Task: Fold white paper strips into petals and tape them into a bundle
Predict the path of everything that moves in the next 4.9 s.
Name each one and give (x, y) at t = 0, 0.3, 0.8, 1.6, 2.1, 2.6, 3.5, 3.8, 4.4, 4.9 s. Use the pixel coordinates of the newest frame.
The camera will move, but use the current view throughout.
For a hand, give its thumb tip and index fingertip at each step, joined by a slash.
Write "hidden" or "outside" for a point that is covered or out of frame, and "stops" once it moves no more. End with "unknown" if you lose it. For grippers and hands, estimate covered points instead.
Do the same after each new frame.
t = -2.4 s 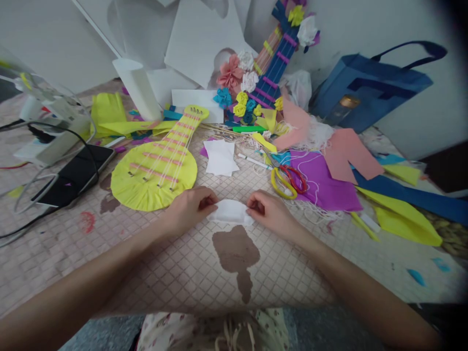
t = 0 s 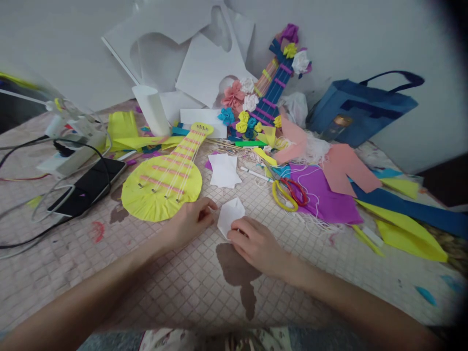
white folded paper piece: (230, 216) (241, 224) (246, 221) (247, 219) (248, 222) (247, 229) (250, 227) (248, 227) stops
left hand: (211, 215)/(216, 210) (217, 218)/(230, 212) (229, 217)/(228, 219) (230, 214)/(230, 215) (228, 216)/(227, 217) (224, 226)/(230, 220) (228, 233)/(230, 232) stops
right hand: (235, 238)/(233, 243) (263, 241)/(255, 243) (266, 235)/(258, 237) (268, 229)/(261, 230) (269, 227)/(261, 229) (267, 229)/(262, 223) (276, 243)/(271, 244) (275, 244)/(267, 242) (265, 243)/(264, 238) (266, 234)/(265, 236)

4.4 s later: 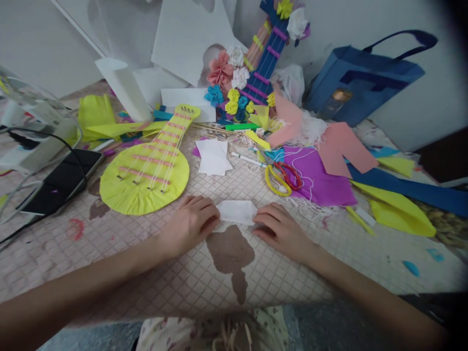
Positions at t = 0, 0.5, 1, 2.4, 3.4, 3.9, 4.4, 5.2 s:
left hand: (218, 219)/(217, 221) (218, 219)/(217, 221) (219, 220)/(216, 222) (219, 217)/(215, 220) (229, 219)/(221, 217) (216, 214)/(216, 209) (219, 216)/(219, 215) (219, 214)/(224, 205)
right hand: (256, 230)/(255, 225) (257, 221)/(256, 223) (257, 220)/(257, 223) (257, 219)/(258, 222) (240, 220)/(251, 219) (255, 218)/(256, 216) (255, 219)/(255, 220) (257, 210)/(255, 210)

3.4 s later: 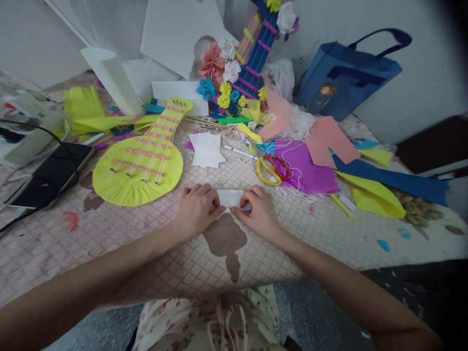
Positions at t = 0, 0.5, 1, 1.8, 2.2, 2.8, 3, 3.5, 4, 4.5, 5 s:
left hand: (223, 208)/(215, 207) (210, 204)/(210, 199) (213, 205)/(213, 205) (213, 203)/(217, 195) (214, 204)/(215, 201) (213, 204)/(212, 203) (213, 200)/(212, 201) (215, 198)/(214, 200) (215, 205)/(214, 206) (211, 209)/(213, 210) (211, 209)/(219, 202)
right hand: (233, 209)/(243, 208) (247, 206)/(248, 204) (247, 207)/(247, 208) (249, 199)/(247, 199) (249, 202)/(243, 204) (250, 202)/(243, 204) (249, 202)/(243, 205) (249, 204)/(244, 206) (248, 205)/(245, 209) (253, 209)/(238, 201) (254, 208)/(239, 199)

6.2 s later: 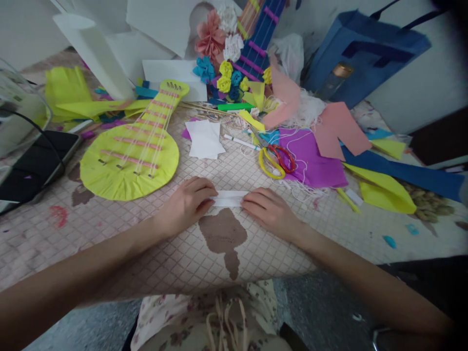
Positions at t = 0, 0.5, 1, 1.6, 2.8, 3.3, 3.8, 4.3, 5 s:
white folded paper piece: (229, 199) (231, 199) (232, 199) (231, 199) (231, 195) (229, 195) (229, 195) (230, 194) (216, 185)
left hand: (213, 200)/(218, 198) (217, 210)/(222, 203) (215, 206)/(220, 202) (218, 202)/(219, 203) (215, 191)/(218, 193) (214, 191)/(214, 191) (214, 190)/(212, 190) (215, 189)/(214, 188) (221, 192)/(215, 179)
right hand: (248, 211)/(242, 209) (249, 207)/(242, 207) (257, 200)/(244, 193) (249, 213)/(242, 210) (249, 193)/(250, 198) (246, 192)/(252, 196) (246, 192)/(248, 194) (240, 188)/(243, 189) (234, 193)/(237, 193)

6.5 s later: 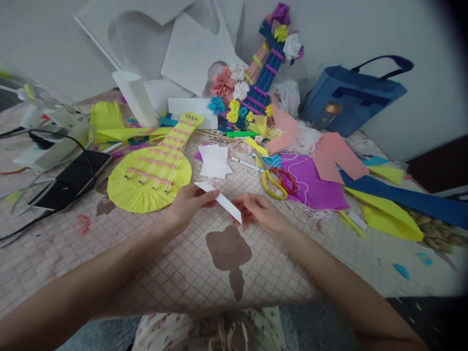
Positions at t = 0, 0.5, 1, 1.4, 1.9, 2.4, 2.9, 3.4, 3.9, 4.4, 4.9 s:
left hand: (221, 192)/(217, 196) (220, 191)/(216, 195) (221, 189)/(220, 196) (215, 189)/(213, 191) (212, 201)/(208, 206) (213, 200)/(206, 207) (212, 203)/(216, 200) (209, 211)/(226, 209) (206, 213)/(224, 210) (193, 217)/(211, 212) (192, 217)/(210, 212)
right hand: (241, 196)/(231, 209) (229, 211)/(233, 213) (228, 208)/(233, 214) (237, 204)/(239, 211) (243, 205)/(245, 208) (244, 202)/(244, 206) (245, 204)/(241, 204) (244, 208)/(233, 205) (232, 239)/(224, 211) (250, 231)/(239, 211) (231, 239)/(225, 209)

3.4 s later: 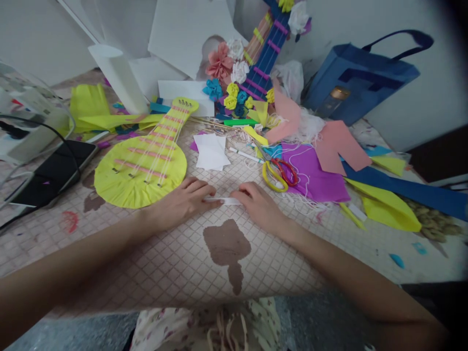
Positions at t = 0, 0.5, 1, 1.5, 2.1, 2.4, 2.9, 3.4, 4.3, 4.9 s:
white folded paper piece: (225, 201) (221, 200) (222, 201) (217, 202) (222, 201) (225, 201) (229, 200) (234, 201) (250, 179) hidden
scissors with yellow and red handles: (274, 170) (274, 170) (274, 170) (274, 170) (274, 170) (274, 170) (274, 170) (274, 170) (293, 166) (287, 194)
left hand: (206, 205)/(224, 203) (203, 207)/(222, 204) (190, 212)/(208, 206) (188, 212)/(207, 206) (233, 242)/(240, 210) (209, 244)/(215, 208) (219, 198)/(220, 196) (226, 200)/(222, 199) (250, 178)/(249, 179) (260, 178)/(261, 176)
right hand: (243, 201)/(231, 198) (230, 233)/(222, 205) (249, 225)/(237, 205) (229, 233)/(222, 203) (242, 230)/(237, 203) (242, 229)/(236, 202) (244, 227)/(236, 200) (247, 225)/(240, 198) (292, 171)/(301, 162) (294, 202)/(299, 189)

